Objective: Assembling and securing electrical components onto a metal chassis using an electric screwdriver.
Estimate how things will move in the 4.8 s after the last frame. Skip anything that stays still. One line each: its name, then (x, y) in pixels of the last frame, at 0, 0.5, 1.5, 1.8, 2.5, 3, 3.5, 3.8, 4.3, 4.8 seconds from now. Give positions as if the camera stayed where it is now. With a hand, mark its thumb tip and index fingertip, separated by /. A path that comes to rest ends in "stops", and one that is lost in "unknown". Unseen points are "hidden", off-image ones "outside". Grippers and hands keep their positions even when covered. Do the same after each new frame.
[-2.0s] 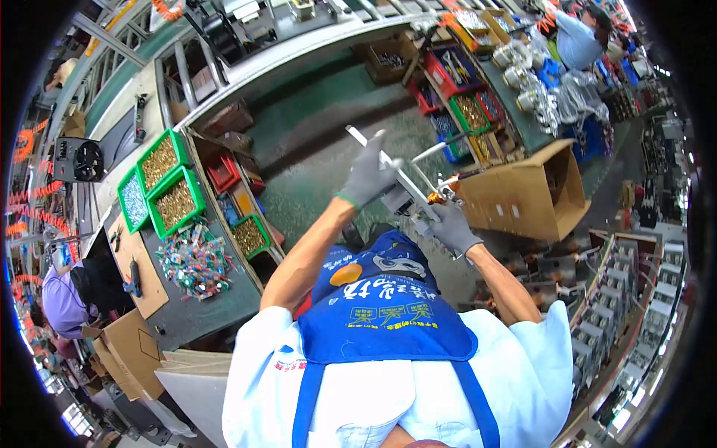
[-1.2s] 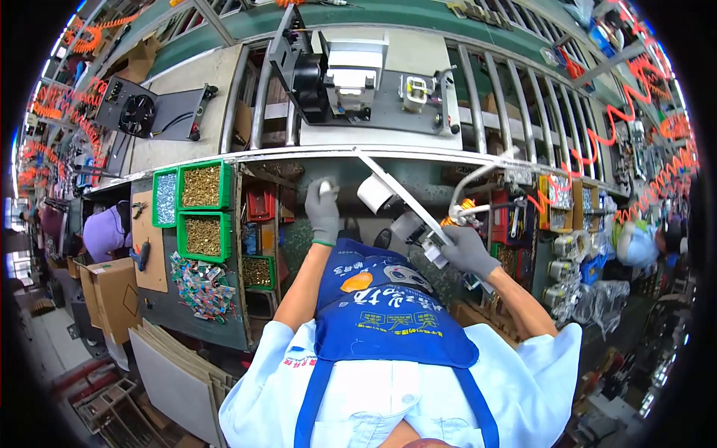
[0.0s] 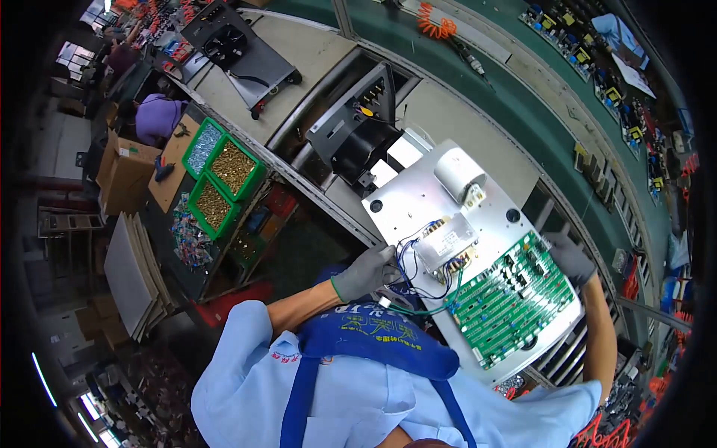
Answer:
metal mounting plate with green circuit board and transformer: (470, 258) (448, 197) (423, 185) (422, 181) (425, 187) (434, 194) (438, 193) (437, 192) (436, 195) (422, 189)
left hand: (390, 246)/(405, 248) (366, 201)/(378, 205) (354, 179)/(352, 184) (340, 163)/(329, 142) (352, 174)/(344, 160) (353, 172)/(344, 156) (342, 167)/(339, 157) (341, 166)/(338, 155) (348, 169)/(341, 154) (310, 218)/(311, 220)
right hand: (539, 246)/(533, 249) (503, 176)/(495, 181) (528, 166)/(528, 166) (498, 256)/(493, 256) (507, 257)/(500, 256) (504, 256)/(498, 253) (497, 255)/(490, 255) (496, 254)/(490, 254) (499, 259)/(492, 255) (453, 331)/(447, 331)

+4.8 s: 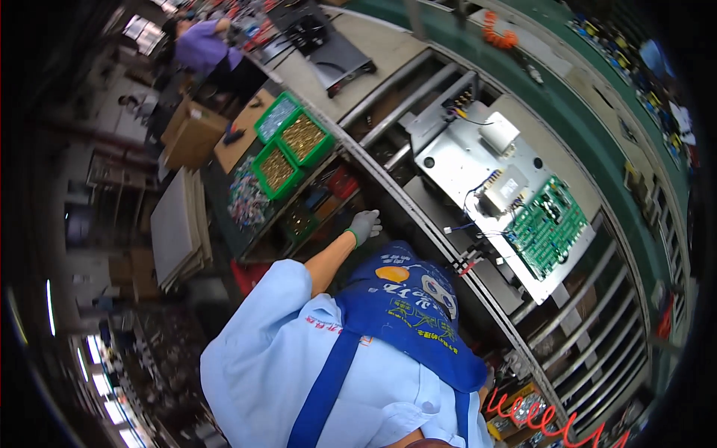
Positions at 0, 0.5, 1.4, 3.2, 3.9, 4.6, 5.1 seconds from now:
power screwdriver with orange coiled hose: hidden hidden (615, 384) (587, 200) (578, 169) (589, 168) (568, 142)
left hand: (377, 210)/(376, 213) (340, 193)/(335, 199) (323, 136)/(317, 128) (338, 146)/(342, 145) (461, 157)/(473, 174) (483, 157)/(489, 179) (462, 168)/(476, 172)
right hand: (490, 357)/(483, 356) (517, 356)/(519, 360) (621, 377)/(629, 364) (606, 188)/(612, 172) (579, 156)/(587, 142) (570, 151)/(584, 135) (548, 128)/(558, 122)

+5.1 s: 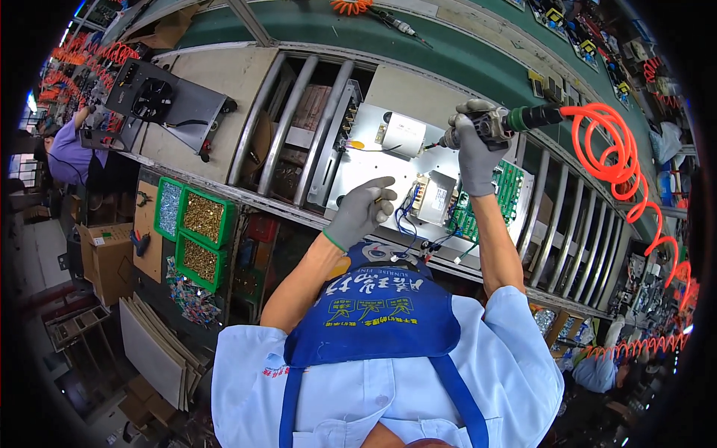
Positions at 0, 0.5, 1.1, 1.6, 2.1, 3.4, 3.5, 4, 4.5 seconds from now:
power screwdriver with orange coiled hose: (491, 125) (473, 109) (531, 176) (544, 198) (555, 194) (514, 114) (515, 109) (449, 163) (304, 136)
left hand: (379, 188)/(394, 182) (377, 189)/(388, 181) (386, 169)/(397, 176) (400, 163)/(411, 178) (418, 149)/(425, 164) (376, 191)/(388, 192) (378, 194)/(387, 196) (336, 214)/(350, 212) (292, 211)/(304, 212)
right hand: (463, 117)/(473, 104) (439, 109)/(446, 99) (510, 161)/(524, 134) (519, 181)/(536, 159) (530, 175)/(551, 154) (489, 107)/(498, 98) (490, 105)/(500, 96) (436, 160)/(430, 118) (285, 141)/(275, 111)

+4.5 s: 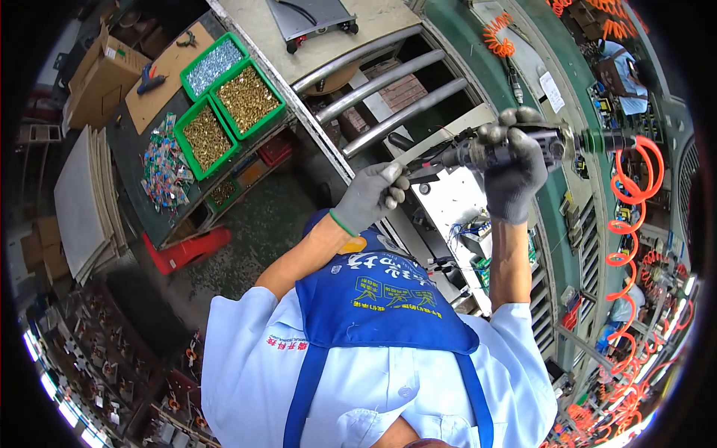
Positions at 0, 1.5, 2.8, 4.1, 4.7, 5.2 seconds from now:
power screwdriver with orange coiled hose: (529, 148) (368, 103) (450, 58) (451, 62) (444, 56) (429, 62)
left hand: (394, 165)/(402, 174) (428, 206)/(423, 221) (358, 143)/(367, 141) (388, 141)/(403, 152) (403, 184)/(409, 197) (402, 187)/(408, 194)
right hand: (517, 137)/(517, 108) (351, 110)/(358, 116) (424, 55)/(430, 54) (430, 57)/(433, 51) (434, 65)/(438, 63) (418, 68)/(426, 70)

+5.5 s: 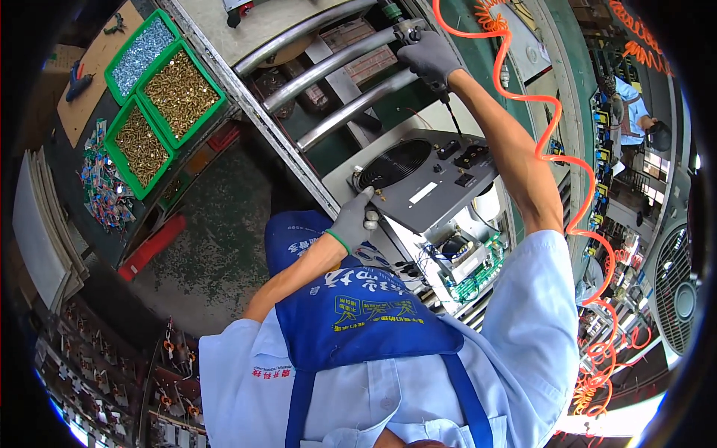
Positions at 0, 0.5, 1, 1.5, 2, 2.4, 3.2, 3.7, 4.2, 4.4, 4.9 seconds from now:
power screwdriver with orange coiled hose: (417, 45) (417, 45) (420, 44) (424, 49) (421, 35) (515, 92) (481, 271) (493, 301) (485, 303) (477, 302) (462, 316)
left hand: (371, 190)/(373, 196) (371, 189)/(373, 196) (371, 190)/(372, 199) (371, 191)/(371, 199) (365, 190)/(372, 204) (175, 166)/(174, 164) (152, 155)/(147, 149) (146, 147)/(144, 141) (138, 142)/(138, 136) (131, 138)/(133, 140) (121, 137)/(126, 140)
right hand: (404, 52)/(410, 54) (402, 54)/(411, 58) (408, 56)/(416, 63) (413, 60)/(420, 66) (413, 42)/(416, 44) (480, 85)/(467, 78) (455, 266)/(468, 252) (476, 292)/(488, 285) (471, 291)/(484, 284) (468, 290)/(481, 282) (460, 305)/(473, 294)

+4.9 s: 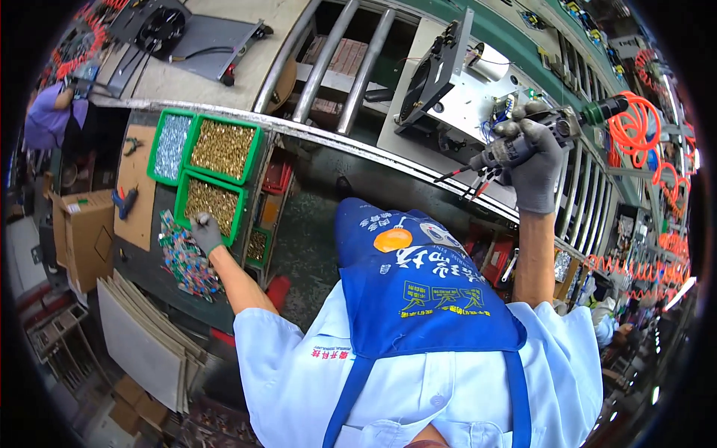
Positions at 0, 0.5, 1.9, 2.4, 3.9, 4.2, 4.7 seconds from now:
power screwdriver with orange coiled hose: (540, 137) (542, 186) (582, 190) (561, 150) (547, 112) (534, 107) (523, 97)
left hand: (189, 218)/(194, 218) (228, 205)/(235, 205) (470, 167)/(474, 179) (444, 133)/(438, 137) (422, 103)/(448, 86) (423, 109)/(450, 93) (423, 105)/(453, 92)
right hand: (528, 126)/(530, 110) (537, 177)/(538, 159) (568, 162)/(579, 161) (542, 126)/(556, 122) (514, 103)/(526, 87) (501, 101)/(509, 85) (493, 90)/(499, 79)

